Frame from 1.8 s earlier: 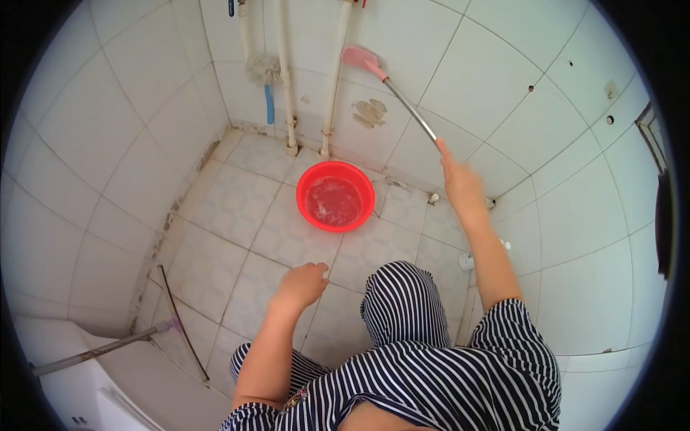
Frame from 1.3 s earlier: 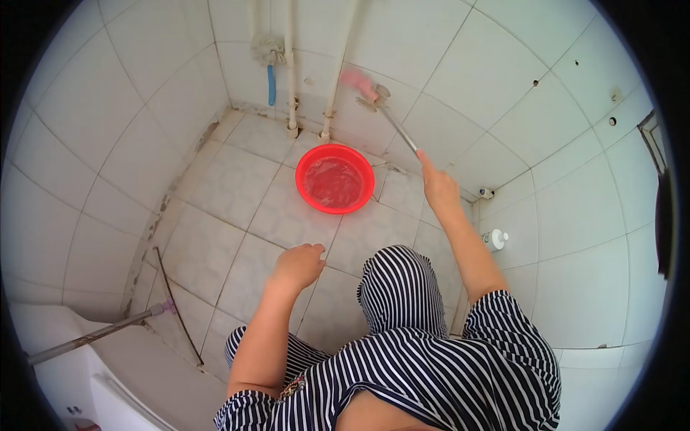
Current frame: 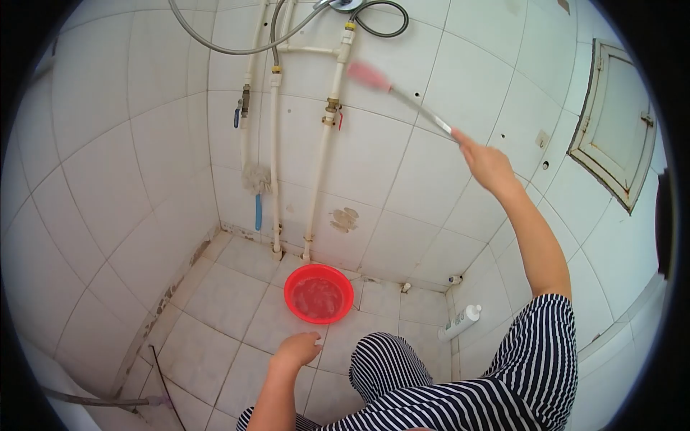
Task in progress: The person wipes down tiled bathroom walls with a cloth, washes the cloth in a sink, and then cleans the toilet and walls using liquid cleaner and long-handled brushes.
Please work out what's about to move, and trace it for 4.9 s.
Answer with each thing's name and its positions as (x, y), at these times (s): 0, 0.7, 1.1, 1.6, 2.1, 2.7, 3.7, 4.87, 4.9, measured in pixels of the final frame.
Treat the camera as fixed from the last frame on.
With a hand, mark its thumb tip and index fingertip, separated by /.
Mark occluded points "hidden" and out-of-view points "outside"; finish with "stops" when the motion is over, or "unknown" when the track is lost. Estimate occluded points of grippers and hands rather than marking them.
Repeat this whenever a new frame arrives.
pink long-handled scrub brush: (430, 115) (464, 129) (467, 125) (439, 136) (460, 133) (472, 168) (498, 209) (485, 187) (481, 199)
right hand: (467, 145)/(458, 129) (490, 170)/(486, 151) (489, 166)/(486, 146) (475, 167)/(469, 147) (480, 178)/(476, 158) (480, 208)/(483, 189) (500, 243)/(504, 226) (486, 215)/(492, 199) (483, 229)/(489, 212)

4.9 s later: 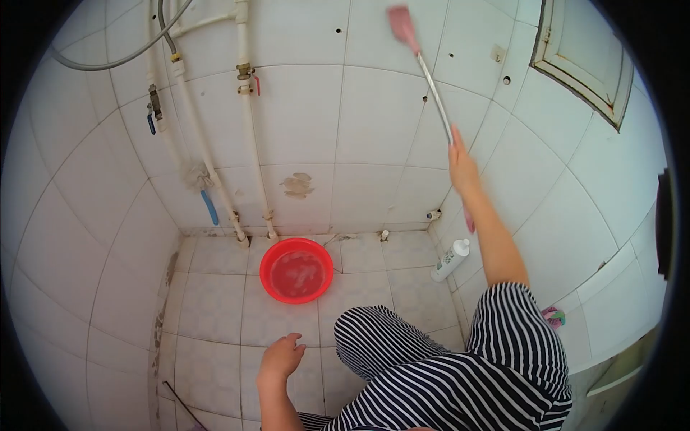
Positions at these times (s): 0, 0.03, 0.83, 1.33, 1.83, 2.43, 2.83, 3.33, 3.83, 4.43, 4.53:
pink long-handled scrub brush: (443, 115) (441, 129) (390, 188) (373, 156) (447, 153) (340, 281) (351, 273) (475, 121) (466, 128) (436, 157) (457, 155)
right hand: (451, 146)/(454, 126) (451, 162)/(454, 142) (417, 213)/(411, 195) (398, 187)/(394, 168) (449, 182)/(450, 164) (356, 283)/(353, 277) (373, 280)/(365, 272) (470, 155)/(473, 140) (474, 163)/(477, 145) (455, 193)/(458, 175) (456, 193)/(461, 177)

